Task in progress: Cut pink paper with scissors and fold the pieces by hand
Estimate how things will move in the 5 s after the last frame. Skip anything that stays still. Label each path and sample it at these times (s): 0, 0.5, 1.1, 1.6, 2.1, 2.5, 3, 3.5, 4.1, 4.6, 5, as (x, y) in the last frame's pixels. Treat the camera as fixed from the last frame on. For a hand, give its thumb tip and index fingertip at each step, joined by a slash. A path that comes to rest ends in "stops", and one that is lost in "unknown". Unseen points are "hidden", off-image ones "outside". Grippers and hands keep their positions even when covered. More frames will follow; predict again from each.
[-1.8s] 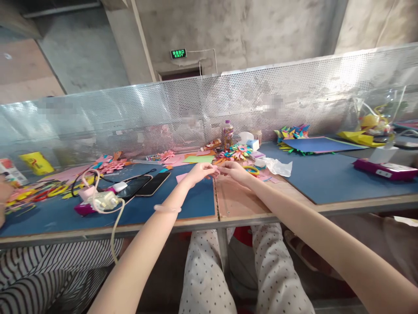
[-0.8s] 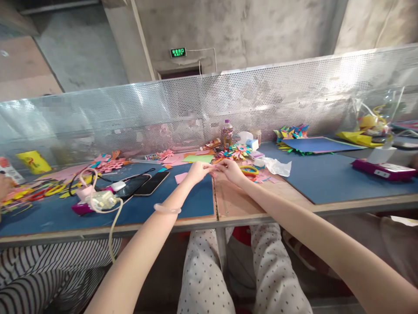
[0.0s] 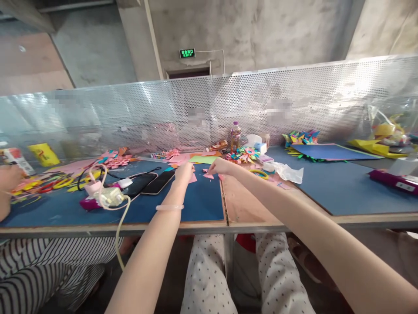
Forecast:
left hand: (195, 171)/(195, 171) (200, 173)/(203, 173) (205, 171)/(207, 172) (205, 172)/(207, 172) (211, 171)/(210, 175) (231, 175)/(234, 175) (234, 217)/(247, 207) (232, 211)/(242, 205) (206, 166)/(204, 168) (199, 178)/(193, 179) (198, 178)/(194, 178)
right hand: (207, 175)/(209, 175) (216, 175)/(216, 173) (213, 163)/(212, 166) (268, 140)/(270, 147) (258, 153)/(248, 153) (244, 143)/(235, 141) (231, 138)/(225, 138) (230, 140)/(227, 142) (244, 142)/(236, 146) (243, 146)/(242, 150) (237, 145)/(239, 150)

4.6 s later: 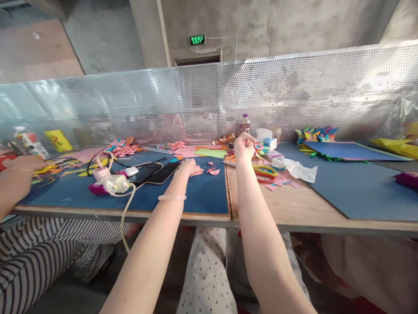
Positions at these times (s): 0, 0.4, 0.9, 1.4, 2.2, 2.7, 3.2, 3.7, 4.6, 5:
pink paper square: (197, 171) (196, 171) (193, 170) (198, 168) (211, 163) (216, 157) (214, 153) (215, 152) (221, 149) (222, 148)
left hand: (203, 171)/(197, 172) (203, 171)/(199, 171) (199, 166)/(198, 169) (204, 170)/(202, 171) (213, 149)/(221, 163) (216, 156)/(216, 158) (213, 151)/(212, 154) (212, 151)/(216, 154) (218, 156)/(219, 153) (216, 154)/(218, 152)
right hand: (252, 138)/(251, 143) (245, 138)/(248, 144) (223, 134)/(225, 137) (208, 167)/(213, 173) (218, 165)/(210, 157) (222, 153)/(220, 154) (224, 153)/(221, 143) (215, 157)/(214, 157) (219, 152)/(222, 150) (219, 152)/(221, 153)

